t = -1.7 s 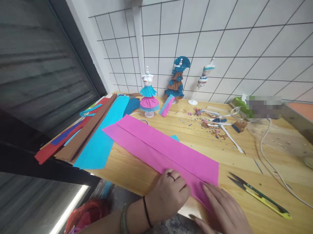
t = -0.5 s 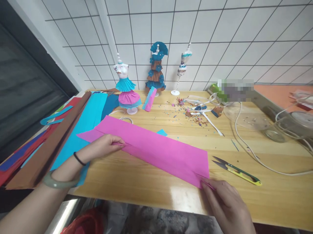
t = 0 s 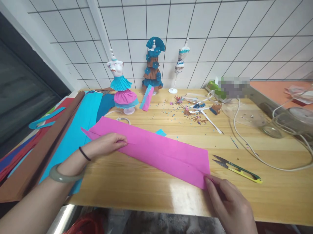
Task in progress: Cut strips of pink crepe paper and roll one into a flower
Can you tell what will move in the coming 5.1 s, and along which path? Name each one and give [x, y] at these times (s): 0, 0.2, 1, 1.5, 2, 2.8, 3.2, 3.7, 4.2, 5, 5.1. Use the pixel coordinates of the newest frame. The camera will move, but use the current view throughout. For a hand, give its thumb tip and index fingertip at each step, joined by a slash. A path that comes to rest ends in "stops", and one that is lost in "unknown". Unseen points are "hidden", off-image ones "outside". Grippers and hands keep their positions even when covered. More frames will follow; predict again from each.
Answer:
long pink crepe paper sheet: [147, 149] [147, 148] [145, 146] [144, 145] [142, 146] [152, 156] [149, 155] [151, 155] [152, 155] [151, 155] [149, 155]
left hand: [129, 144]/[122, 149] [129, 143]/[123, 148] [129, 143]/[123, 146] [130, 143]/[122, 146] [130, 147]/[123, 150] [101, 169]/[101, 167] [82, 167]/[77, 171] [83, 167]/[86, 157] [83, 168]/[85, 155] [95, 165]/[96, 151] [132, 174]/[131, 154]
right hand: [207, 184]/[204, 179] [206, 182]/[203, 176] [204, 179]/[209, 165] [184, 194]/[183, 174] [192, 196]/[187, 176] [216, 184]/[206, 170] [219, 183]/[208, 168] [220, 184]/[208, 167] [219, 182]/[210, 166] [215, 179]/[207, 166] [214, 178]/[207, 165]

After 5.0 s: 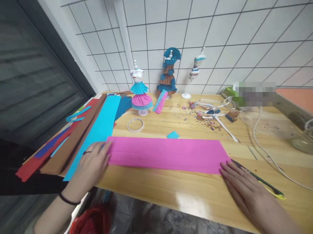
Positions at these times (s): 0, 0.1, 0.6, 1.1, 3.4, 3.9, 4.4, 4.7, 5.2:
left hand: [113, 155]/[115, 143] [144, 167]/[144, 150] [181, 197]/[174, 164] [180, 190]/[174, 164] unknown
right hand: [228, 187]/[219, 173] [226, 186]/[219, 171] [217, 183]/[213, 166] [185, 185]/[184, 163] unknown

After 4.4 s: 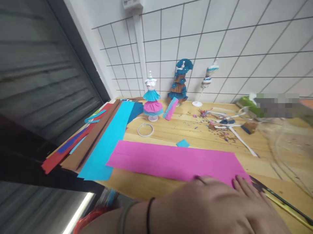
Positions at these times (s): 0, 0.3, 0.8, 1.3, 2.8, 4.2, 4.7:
long pink crepe paper sheet: [174, 162] [173, 161] [171, 162] [168, 146] [212, 150] [204, 145] [205, 146]
yellow and black thread snips: [281, 202] [281, 202] [281, 202] [281, 202] [281, 202] [277, 198] [272, 230]
left hand: [190, 186]/[196, 180] [164, 162]/[164, 146] [162, 163]/[155, 152] [165, 149]/[161, 147] [213, 153]/[211, 144] [218, 157]/[207, 137] [211, 168]/[223, 171]
right hand: [232, 207]/[234, 182] [227, 203]/[232, 180] [232, 201]/[241, 179] [251, 204]/[266, 185] [233, 209]/[251, 185] [305, 228]/[284, 202] outside/[276, 225]

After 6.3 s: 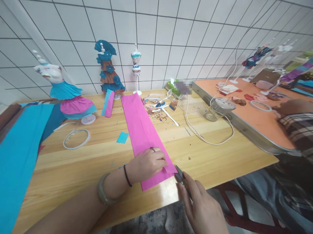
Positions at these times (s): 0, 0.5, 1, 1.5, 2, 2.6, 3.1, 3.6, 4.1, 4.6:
yellow and black thread snips: [183, 180] [183, 179] [182, 179] [180, 178] [182, 179] [181, 176] [179, 172] [177, 170] [176, 166] [176, 166]
left hand: [164, 165]/[165, 167] [167, 168]/[167, 169] stops
right hand: [183, 188]/[183, 175] [183, 188]/[183, 175] [183, 188]/[183, 175] [181, 186]/[182, 173] [184, 189]/[183, 175] [181, 182]/[181, 173] [180, 180]/[180, 172] [179, 178]/[179, 169] [177, 174]/[178, 165] [177, 174]/[177, 165]

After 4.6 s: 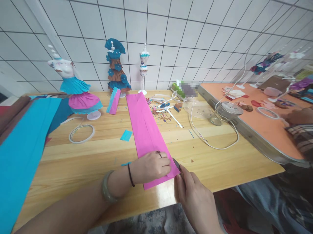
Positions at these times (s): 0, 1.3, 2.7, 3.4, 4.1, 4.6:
yellow and black thread snips: [179, 168] [177, 165] [176, 163] [175, 161] [175, 159] [174, 157]
left hand: [169, 170]/[163, 172] [169, 169]/[163, 172] [169, 170]/[163, 171] [169, 170]/[165, 171] [158, 154]/[164, 152] [160, 152]/[162, 153]
right hand: [179, 175]/[180, 166] [181, 174]/[178, 164] [179, 170]/[177, 160] [175, 166]/[177, 157] [182, 172]/[177, 157] [182, 171]/[176, 155]

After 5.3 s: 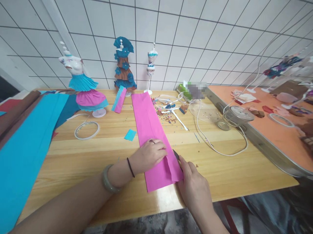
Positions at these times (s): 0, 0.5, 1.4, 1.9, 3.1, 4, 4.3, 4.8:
yellow and black thread snips: [178, 159] [179, 160] [177, 156] [177, 155] [175, 152] [173, 148] stops
right hand: [187, 175]/[180, 158] [188, 174]/[181, 157] [183, 168]/[178, 153] [184, 168]/[178, 154] [178, 159]/[177, 149] [174, 153]/[174, 145] stops

